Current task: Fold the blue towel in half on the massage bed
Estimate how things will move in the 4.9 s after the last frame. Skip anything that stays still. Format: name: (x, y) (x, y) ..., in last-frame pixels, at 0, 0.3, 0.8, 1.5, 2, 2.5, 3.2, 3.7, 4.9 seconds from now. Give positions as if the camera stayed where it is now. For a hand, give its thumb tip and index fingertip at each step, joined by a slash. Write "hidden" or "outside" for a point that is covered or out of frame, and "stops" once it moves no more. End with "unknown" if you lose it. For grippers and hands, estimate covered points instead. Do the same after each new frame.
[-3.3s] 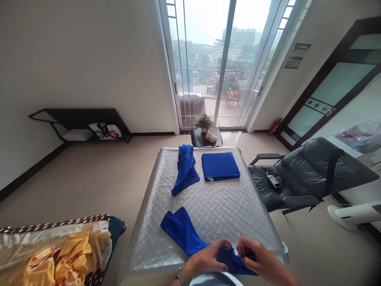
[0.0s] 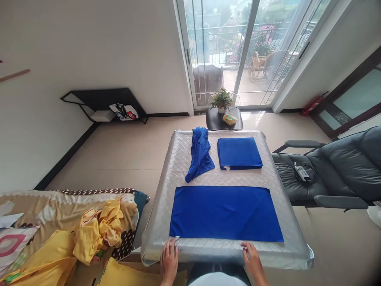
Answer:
left hand: (175, 247)/(177, 237) (178, 243)/(181, 233) (178, 245)/(181, 235) (219, 204)/(221, 197) (218, 197)/(218, 189) (187, 193)/(185, 185) (222, 197)/(224, 188) (188, 192)/(185, 185) (192, 194)/(189, 187)
right hand: (245, 249)/(241, 246) (248, 254)/(244, 252) (244, 264)/(240, 263) (230, 206)/(226, 199) (223, 197)/(223, 187) (255, 194)/(258, 185) (224, 197)/(222, 187) (252, 197)/(253, 187) (263, 198)/(265, 189)

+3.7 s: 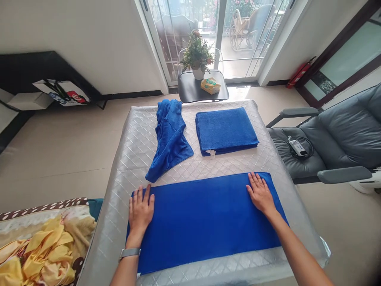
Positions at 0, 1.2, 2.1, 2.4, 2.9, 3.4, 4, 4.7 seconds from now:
left hand: (154, 196)/(150, 185) (161, 198)/(157, 187) (171, 196)/(169, 185) (143, 201)/(137, 191) (205, 214)/(204, 200) (170, 220)/(164, 206) (166, 239)/(158, 225) (152, 249)/(140, 236)
right hand: (249, 186)/(249, 174) (263, 185)/(265, 173) (247, 188)/(248, 176) (263, 186)/(263, 175) (235, 203)/(233, 186) (223, 206)/(228, 191) (250, 220)/(255, 205) (258, 224)/(263, 208)

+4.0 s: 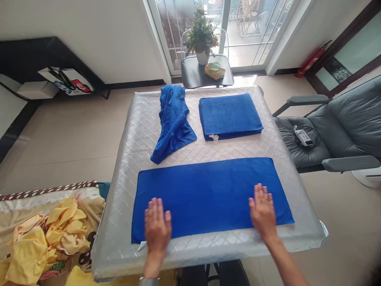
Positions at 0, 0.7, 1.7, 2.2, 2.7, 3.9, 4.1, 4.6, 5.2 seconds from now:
left hand: (170, 213)/(162, 200) (157, 223)/(146, 210) (206, 178)/(201, 165) (149, 181)/(144, 171) (176, 182)/(174, 170) (150, 179)/(144, 170) stops
right hand: (249, 200)/(255, 186) (258, 205)/(263, 190) (217, 176)/(217, 163) (260, 170)/(262, 158) (232, 177)/(231, 163) (263, 168)/(267, 157) (263, 169)/(266, 157) (204, 178)/(204, 164) (258, 168)/(262, 155)

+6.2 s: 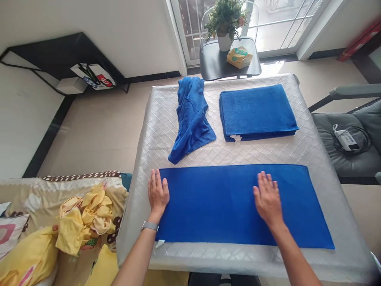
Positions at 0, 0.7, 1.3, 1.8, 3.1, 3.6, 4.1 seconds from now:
left hand: (165, 180)/(158, 169) (165, 180)/(161, 170) (164, 179)/(160, 170) (232, 182)/(230, 166) (218, 193)/(214, 177) (168, 197)/(161, 183) (220, 202)/(217, 186)
right hand: (256, 188)/(262, 173) (252, 181)/(255, 166) (289, 179)/(296, 163) (290, 178)/(295, 163) (230, 194)/(232, 178) (273, 193)/(280, 178) (299, 195)/(309, 180)

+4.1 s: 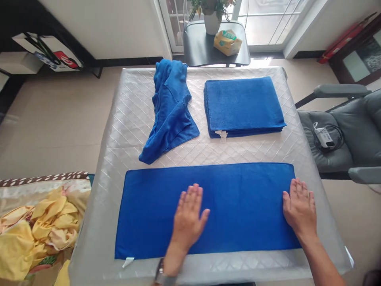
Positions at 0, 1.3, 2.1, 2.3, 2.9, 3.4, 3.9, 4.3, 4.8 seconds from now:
left hand: (201, 208)/(197, 190) (170, 237)/(159, 220) (133, 236)/(113, 226) (133, 237)/(112, 227) (219, 189)/(211, 171) (215, 188)/(208, 170) (148, 182)/(140, 170) (143, 186)/(138, 173) (209, 185)/(204, 168)
right hand: (283, 195)/(294, 180) (248, 226)/(256, 209) (283, 219)/(293, 203) (288, 219)/(298, 202) (215, 185)/(216, 168) (217, 185)/(218, 168) (269, 179)/(273, 164) (263, 190)/(264, 173) (220, 183)/(220, 167)

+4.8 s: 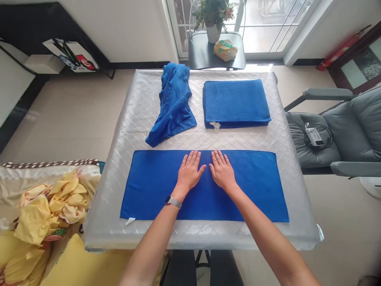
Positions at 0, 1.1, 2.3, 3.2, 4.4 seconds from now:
left hand: (202, 165)/(199, 152) (148, 163)/(140, 152) (179, 163)/(176, 151) (206, 178)/(200, 163) (161, 201)/(150, 188)
right hand: (212, 165)/(212, 152) (203, 167)/(204, 153) (251, 162)/(254, 150) (207, 175)/(207, 161) (236, 199)/(240, 184)

